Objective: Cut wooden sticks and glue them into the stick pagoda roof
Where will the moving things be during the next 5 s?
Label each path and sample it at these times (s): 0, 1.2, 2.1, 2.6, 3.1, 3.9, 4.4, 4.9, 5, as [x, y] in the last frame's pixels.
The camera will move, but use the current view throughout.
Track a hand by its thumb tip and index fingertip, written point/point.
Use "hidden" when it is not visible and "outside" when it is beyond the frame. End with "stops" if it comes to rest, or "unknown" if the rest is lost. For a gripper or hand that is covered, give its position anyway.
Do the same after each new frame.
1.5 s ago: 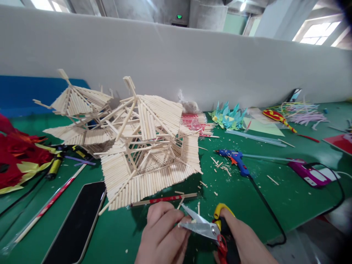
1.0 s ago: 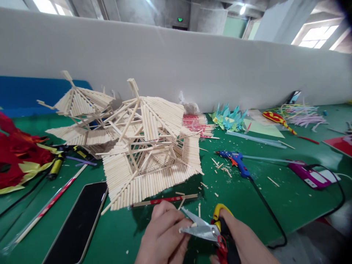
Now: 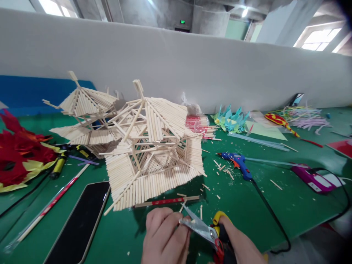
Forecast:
red and yellow handled scissors: [215, 236] [241, 220] [232, 195] [232, 193] [232, 193] hidden hidden hidden hidden
short wooden stick: [191, 222] [191, 223] [186, 211] [189, 208] [154, 172] [166, 142] [158, 134] stops
left hand: [182, 228]/[189, 230] [186, 227]/[195, 233] [189, 204]/[187, 205] [192, 207]/[193, 206] [161, 169]/[156, 169] unknown
right hand: outside/[210, 230] [231, 236]/[230, 221] [236, 201]/[233, 189] [194, 210]/[194, 218] [219, 180]/[221, 191] [170, 157]/[164, 128] [167, 145]/[157, 124] [167, 145]/[158, 120] [167, 145]/[160, 122]

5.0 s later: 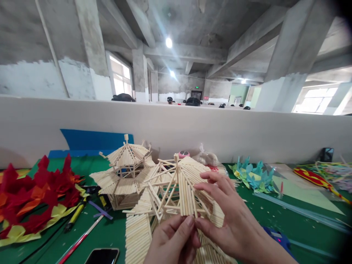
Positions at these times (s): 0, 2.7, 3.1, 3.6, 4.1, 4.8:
short wooden stick: [194, 202] hidden hidden hidden outside outside
right hand: [201, 217]/[196, 191] outside outside outside unknown

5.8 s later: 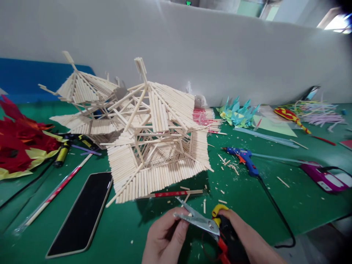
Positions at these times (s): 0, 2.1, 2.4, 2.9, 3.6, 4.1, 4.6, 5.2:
red and yellow handled scissors: [218, 230] hidden [225, 246] [220, 233] [223, 239] [223, 242] [233, 228] [227, 235]
short wooden stick: [189, 216] [198, 226] [199, 226] [197, 215] [200, 222] [202, 223] [203, 220] [201, 218]
left hand: [189, 222]/[193, 219] [194, 230]/[204, 236] [198, 228]/[206, 238] [195, 221]/[202, 226] [198, 224]/[207, 227] [201, 225]/[209, 238] [203, 222]/[207, 233] [200, 219]/[205, 221]

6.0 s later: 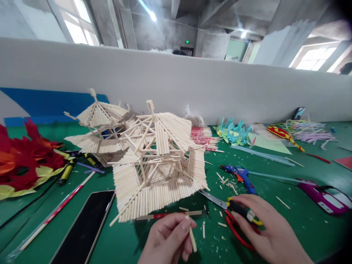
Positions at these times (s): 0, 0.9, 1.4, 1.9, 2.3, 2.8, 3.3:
short wooden stick: hidden [169, 179] [168, 172] [167, 145] stops
right hand: [235, 216]/[232, 202] [175, 197]/[170, 165] [169, 185]/[165, 156] [168, 155]/[166, 136] [167, 154]/[163, 136] [166, 155]/[162, 138] [167, 158]/[164, 132]

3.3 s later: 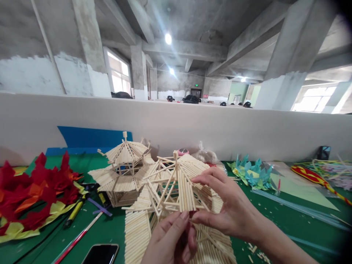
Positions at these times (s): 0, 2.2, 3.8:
short wooden stick: [193, 197] [192, 198] outside
left hand: [192, 212]/[198, 221] [192, 213]/[194, 241] outside
right hand: [195, 216]/[192, 184] [198, 212]/[189, 188] outside

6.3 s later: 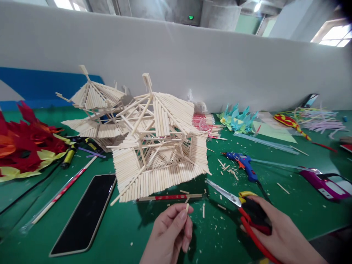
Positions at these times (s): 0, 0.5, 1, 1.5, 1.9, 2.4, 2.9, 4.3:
red and yellow handled scissors: [242, 205] [219, 222] [217, 222] [216, 227] [217, 232] [218, 231] [219, 229] [215, 227]
short wooden stick: [187, 209] [189, 213] [189, 211] [190, 213] [191, 214] [193, 215] [193, 213] [191, 218]
left hand: [189, 209]/[192, 212] [188, 216]/[192, 221] [187, 214]/[192, 218] [187, 218]/[190, 216] [188, 218]/[193, 216] [194, 217]/[197, 224] [194, 214]/[198, 222] [190, 217]/[192, 229]
right hand: [245, 221]/[244, 201] [235, 249]/[221, 208] [229, 246]/[214, 212] [219, 245]/[214, 221] [215, 237]/[214, 228] [219, 244]/[216, 226] [224, 250]/[219, 231] [221, 255]/[216, 221]

